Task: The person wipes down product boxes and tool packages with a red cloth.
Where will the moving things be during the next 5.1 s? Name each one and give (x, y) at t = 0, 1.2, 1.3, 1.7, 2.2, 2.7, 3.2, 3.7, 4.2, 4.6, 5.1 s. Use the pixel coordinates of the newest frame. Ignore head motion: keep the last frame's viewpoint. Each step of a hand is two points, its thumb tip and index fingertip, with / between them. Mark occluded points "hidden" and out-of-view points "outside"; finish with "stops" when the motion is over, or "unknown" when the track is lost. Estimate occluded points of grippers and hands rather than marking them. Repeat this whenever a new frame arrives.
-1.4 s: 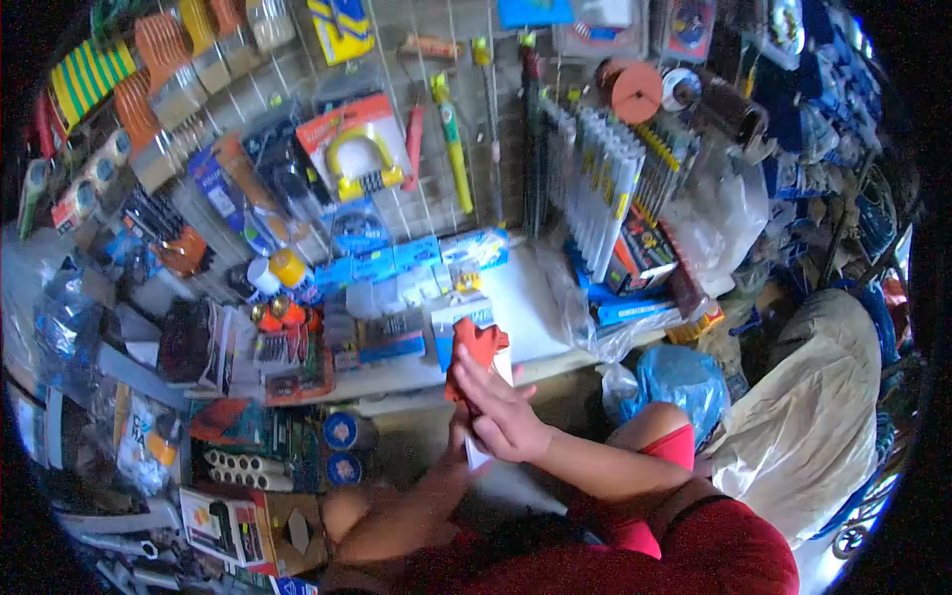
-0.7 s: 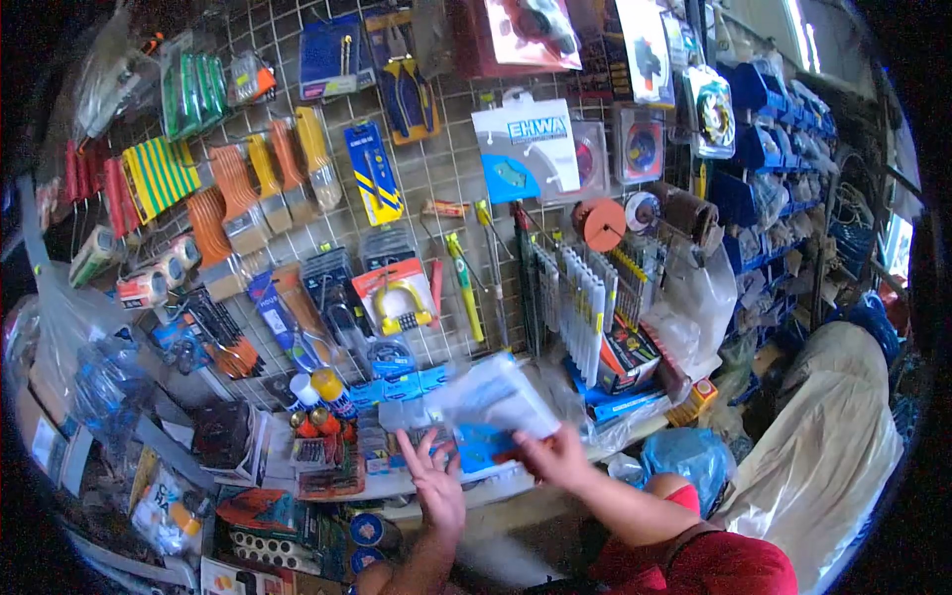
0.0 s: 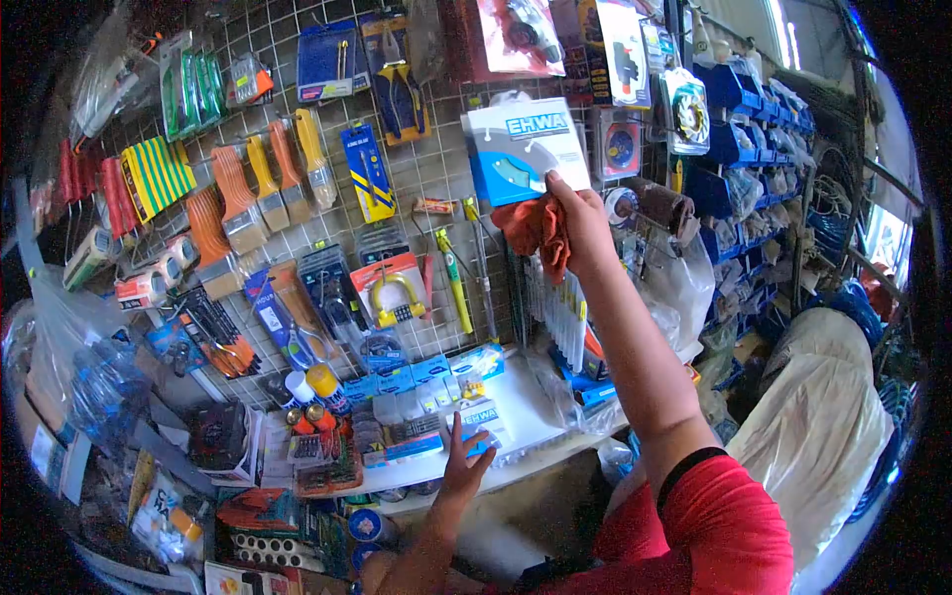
red cloth: (535, 231) (527, 439) (525, 437) (549, 389) (513, 412) (496, 425) (531, 413) (484, 444) (482, 433) (488, 473) (558, 262)
white and blue EHWA blade package: (528, 149) hidden hidden hidden hidden hidden hidden hidden hidden (504, 149) hidden
white and blue EHWA blade package: (473, 425) (477, 418) (482, 410) (472, 434) (501, 455) (499, 466) (491, 454) (467, 475) (482, 478) (450, 461) (540, 176)
left hand: (495, 450)/(453, 417) (444, 430)/(432, 423) (433, 430)/(442, 427) (423, 439)/(474, 415) (465, 452)/(498, 426) (469, 465)/(488, 432) (447, 449)/(481, 431) (430, 461)/(470, 432) (449, 452)/(480, 428) (420, 450)/(425, 435) (438, 435)/(422, 427)
right hand: (556, 171)/(541, 185) (506, 415)/(512, 422) (508, 415)/(508, 416) (545, 376)/(539, 374) (510, 430)/(506, 413) (494, 437)/(485, 422) (532, 391)/(514, 399) (481, 463)/(477, 435) (486, 463)/(480, 428) (485, 481)/(469, 461) (570, 209)/(565, 221)

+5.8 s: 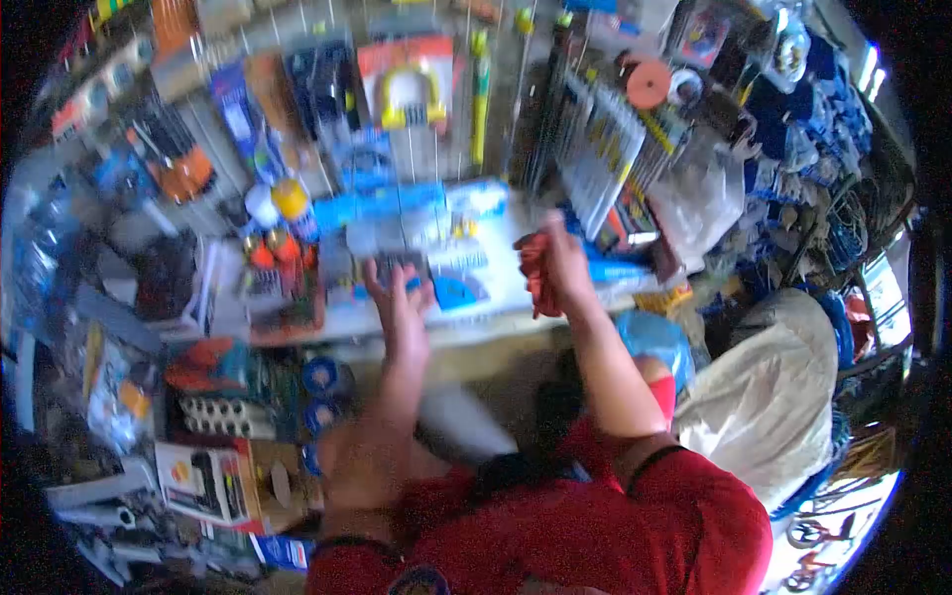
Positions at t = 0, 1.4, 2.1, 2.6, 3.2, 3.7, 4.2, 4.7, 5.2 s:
red cloth: (537, 271) (486, 288) (413, 289) (438, 285) (435, 281) (475, 346) (635, 121) (633, 75) (482, 321)
white and blue EHWA blade package: (458, 280) (493, 304) (463, 278) (466, 290) (445, 336) (413, 292) (665, 22) outside outside
left hand: (398, 272)/(379, 265) (490, 320)/(491, 299) (397, 306)/(445, 280) (409, 319)/(445, 287) (416, 347)/(418, 269) (390, 288)/(375, 275) (414, 284)/(401, 262) (440, 283)/(447, 259) (351, 265)/(360, 254)
right hand: (559, 212)/(535, 246) (487, 277)/(494, 272) (435, 354)/(415, 312) (445, 337)/(436, 288) (438, 318)/(434, 281) (475, 350)/(466, 330) (681, 57)/(669, 48) (663, 21)/(622, 17) (467, 284)/(481, 287)

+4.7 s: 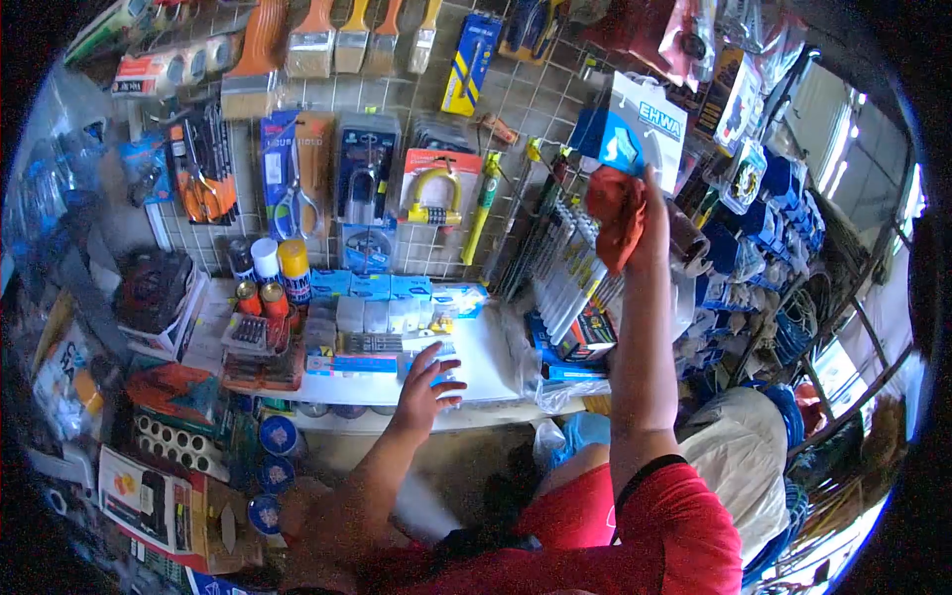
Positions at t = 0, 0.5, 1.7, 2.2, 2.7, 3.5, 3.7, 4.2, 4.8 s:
red cloth: (616, 213) (455, 406) (432, 367) (435, 396) (468, 391) (416, 376) (398, 382) (401, 387) (455, 423)
white and blue EHWA blade package: (431, 360) (424, 364) (454, 354) (430, 346) (418, 376) (406, 391) (396, 406) (388, 389) (425, 393)
left hand: (433, 363)/(437, 345) (353, 333)/(360, 326) (420, 367)/(447, 336) (426, 369)/(443, 344) (414, 358)/(387, 341) (380, 370)/(424, 345) (433, 386)/(429, 340) (354, 367)/(396, 342) (432, 381)/(391, 338)
right hand: (646, 172)/(616, 166) (446, 371)/(457, 376) (429, 379)/(436, 327) (441, 383)/(450, 330) (488, 345)/(462, 312) (414, 391)/(422, 343) (395, 399)/(405, 335) (429, 414)/(409, 382) (435, 440)/(438, 397)

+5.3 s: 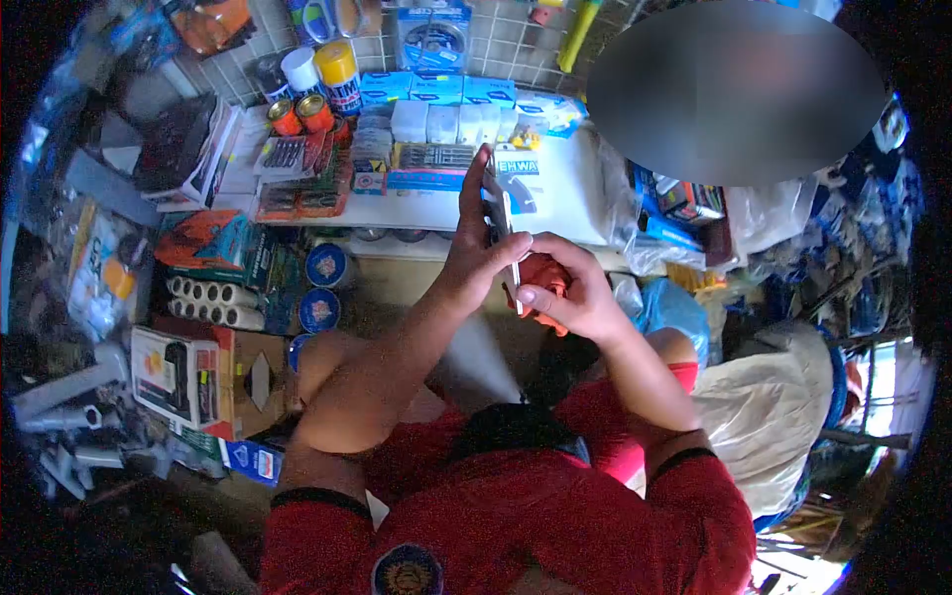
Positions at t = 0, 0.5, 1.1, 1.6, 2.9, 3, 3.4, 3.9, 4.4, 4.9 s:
red cloth: (543, 286) (561, 284) (582, 253) (582, 263) (602, 286) (610, 278) (610, 278) (633, 265) (611, 277) (623, 253)
white and blue EHWA blade package: (506, 245) (537, 228) (553, 228) (552, 231) (574, 272) (586, 282) (586, 289) (579, 291) (600, 289) (554, 257)
left hand: (533, 243)/(478, 151) (540, 254)/(506, 171) (573, 251)/(497, 174) (559, 260)/(494, 175) (565, 275)/(561, 187) (581, 292)/(565, 203) (590, 300)/(574, 239) (563, 241)/(594, 268) (566, 218)/(640, 253) (528, 223)/(563, 216)
right hand: (521, 295)/(515, 249) (550, 296)/(549, 259) (568, 276)/(572, 258) (568, 288)/(573, 269) (577, 290)/(594, 248) (586, 287)/(605, 246) (592, 279)/(609, 248) (618, 258)/(617, 231) (597, 295)/(597, 254) (596, 279)/(614, 225)

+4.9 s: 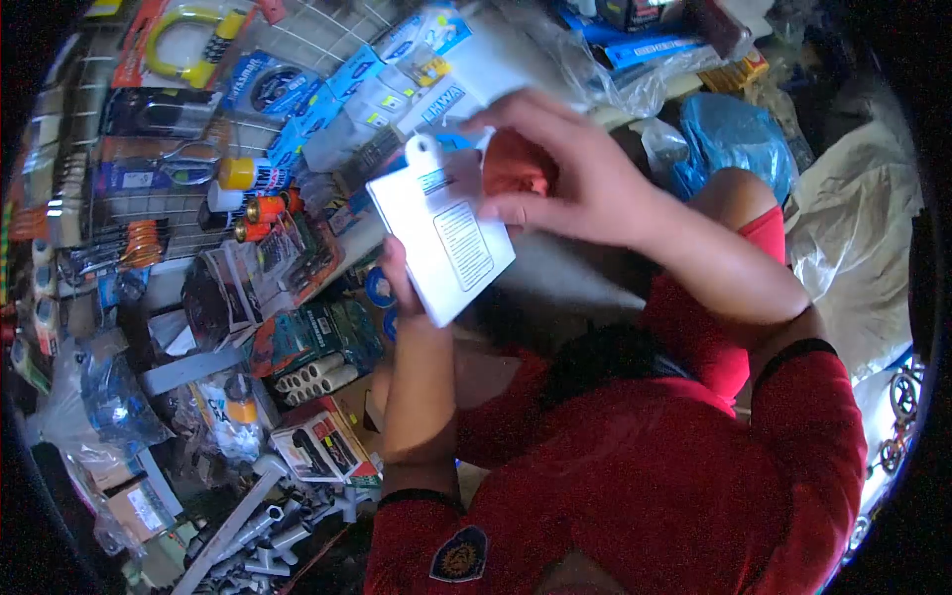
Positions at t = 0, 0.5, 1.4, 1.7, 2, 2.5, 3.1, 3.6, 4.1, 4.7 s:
red cloth: (516, 167) (485, 241) hidden hidden (488, 132) (506, 168) (395, 139) (479, 84) (466, 174) (407, 258)
white and blue EHWA blade package: (443, 231) (379, 221) hidden hidden hidden hidden hidden hidden hidden hidden
white and blue EHWA blade package: (446, 119) (446, 119) (446, 119) (446, 119) (446, 119) (451, 125) (444, 146) (450, 163) (479, 225) (471, 201)
left hand: (368, 239)/(448, 161) (358, 284)/(288, 212) (419, 181)/(430, 160) (397, 171)/(389, 151) (314, 180)/(328, 167) (431, 138)/(412, 138) (388, 179)/(422, 130) (430, 190)/(432, 149) (454, 218)/(432, 154) (411, 206)/(456, 160)
right hand: (498, 226)/(473, 146) (473, 238)/(459, 218) unknown

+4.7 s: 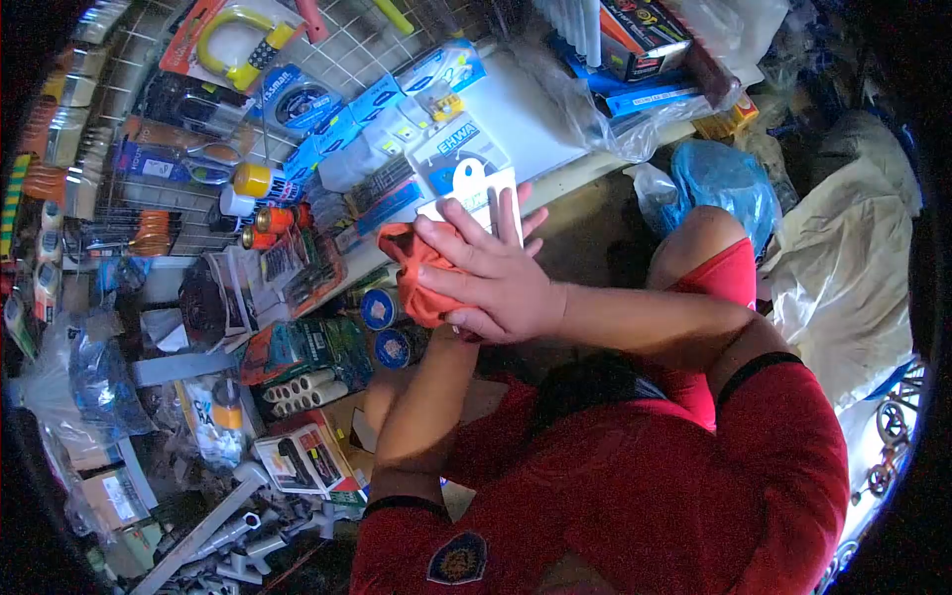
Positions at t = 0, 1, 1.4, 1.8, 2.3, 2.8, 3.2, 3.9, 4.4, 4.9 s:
red cloth: (422, 272) (535, 188) (551, 288) (548, 299) (545, 300) (510, 204) (501, 229) hidden outside (512, 200)
white and blue EHWA blade package: (476, 231) (440, 240) (446, 251) (450, 273) (452, 279) (423, 226) (420, 232) hidden hidden hidden
left hand: (426, 228)/(465, 192) (357, 250)/(391, 202) (370, 240)/(411, 201) (389, 244)/(432, 211) (380, 251)/(426, 211) (350, 261)/(379, 197) (343, 255)/(352, 191) (411, 271)/(370, 178) (471, 268)/(396, 185) (344, 215)/(352, 202)
right hand: (450, 317)/(415, 269) (530, 119)/(509, 142) (492, 273)/(481, 264) (497, 296)/(459, 274) (506, 305)/(482, 291) (488, 208)/(477, 180) (481, 291)/(440, 226) unknown

